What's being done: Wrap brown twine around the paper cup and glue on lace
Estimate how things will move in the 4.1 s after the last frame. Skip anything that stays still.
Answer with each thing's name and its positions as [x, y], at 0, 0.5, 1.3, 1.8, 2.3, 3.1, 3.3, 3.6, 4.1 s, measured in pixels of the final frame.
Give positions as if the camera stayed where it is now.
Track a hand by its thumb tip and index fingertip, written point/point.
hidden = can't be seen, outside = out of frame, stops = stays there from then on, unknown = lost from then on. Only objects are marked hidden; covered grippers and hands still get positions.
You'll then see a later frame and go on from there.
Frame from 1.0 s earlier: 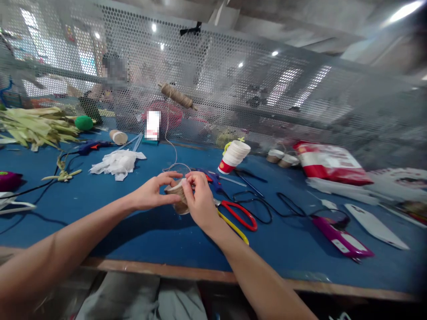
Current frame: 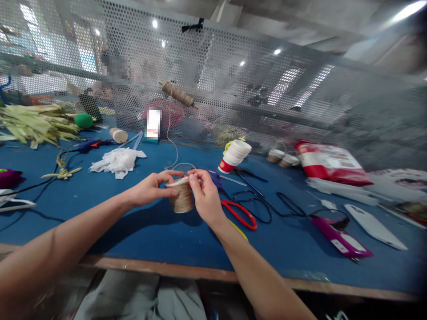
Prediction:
twine-wrapped paper cup: [182, 196] [183, 196] [178, 198] [183, 195] [182, 194] [178, 189] stops
blue hot glue gun: [216, 180] [216, 180] [216, 180] [216, 180] [210, 174] [214, 184] [210, 184] [206, 189] [204, 190]
left hand: [179, 194]/[172, 195] [180, 196]/[176, 195] [178, 192]/[175, 193] [177, 192]/[173, 192] [176, 192]/[172, 193] [171, 187]/[167, 187] stops
right hand: [192, 176]/[189, 177] [190, 177]/[188, 179] [184, 182]/[184, 186] [205, 166]/[204, 170] [211, 180]/[212, 181] [202, 190]/[204, 199] [199, 192]/[201, 202] [196, 196]/[200, 207] [195, 197]/[200, 206]

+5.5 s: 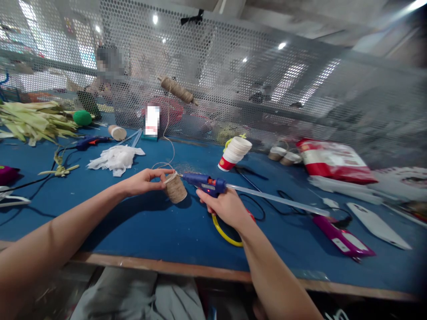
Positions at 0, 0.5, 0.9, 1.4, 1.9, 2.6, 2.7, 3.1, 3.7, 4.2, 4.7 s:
twine-wrapped paper cup: [175, 188] [176, 189] [175, 189] [175, 189] [176, 190] [175, 189] [175, 189] [175, 191] [177, 197] [180, 199] [181, 201]
blue hot glue gun: [207, 183] [206, 186] [208, 182] [207, 185] [202, 189] [207, 181] [207, 181] [217, 168] [214, 170] [210, 172] [210, 172]
right hand: [197, 191]/[203, 204] [197, 193]/[202, 205] [198, 190]/[204, 202] [197, 194]/[203, 205] [194, 197]/[198, 206] [198, 189]/[204, 201] [198, 189]/[205, 201] [207, 175]/[210, 179] [183, 170]/[184, 178] [190, 174]/[194, 178] [189, 175]/[190, 180]

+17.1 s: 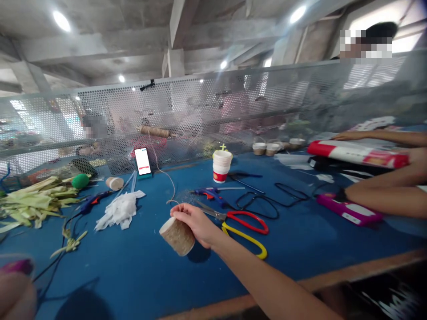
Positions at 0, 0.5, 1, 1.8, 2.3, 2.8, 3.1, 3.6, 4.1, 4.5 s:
twine-wrapped paper cup: [177, 236] [179, 237] [179, 217] [176, 223] stops
brown twine strand: [173, 188] [175, 189] [169, 181] [168, 192] [171, 193] [168, 194] [168, 194] [170, 193] [171, 193] [161, 190]
right hand: [173, 213]/[172, 213] [174, 214]/[174, 214] [177, 198]/[178, 198] [179, 205]/[179, 204] [179, 207]/[180, 209] [177, 209]/[177, 211] [178, 207]/[180, 207] [180, 207]/[181, 208] [178, 205]/[179, 207] [176, 184]/[173, 185]

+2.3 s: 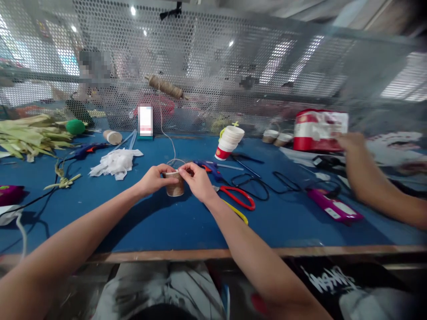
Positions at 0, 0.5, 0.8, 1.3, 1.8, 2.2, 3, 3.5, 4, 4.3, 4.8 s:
twine-wrapped paper cup: [175, 183] [173, 185] [173, 184] [173, 184] [173, 184] [174, 184] [172, 179] [169, 175] stops
blue hot glue gun: [210, 168] [210, 168] [210, 168] [210, 168] [210, 168] [210, 168] [213, 154] [196, 169] [192, 173] stops
brown twine strand: [174, 155] [170, 155] [170, 155] [172, 155] [174, 155] [164, 149] stops
left hand: [178, 180]/[175, 177] [174, 176]/[172, 178] [173, 176]/[171, 178] [174, 177]/[173, 176] [172, 176]/[171, 178] [173, 176]/[172, 178] [169, 172]/[169, 172] [165, 168]/[165, 169] stops
right hand: [179, 169]/[180, 172] [177, 171]/[177, 173] [179, 169]/[180, 169] [180, 169]/[180, 171] [179, 167]/[179, 170] [181, 146]/[177, 147] [204, 163]/[205, 165] [189, 177]/[191, 186] [186, 181]/[190, 190] stops

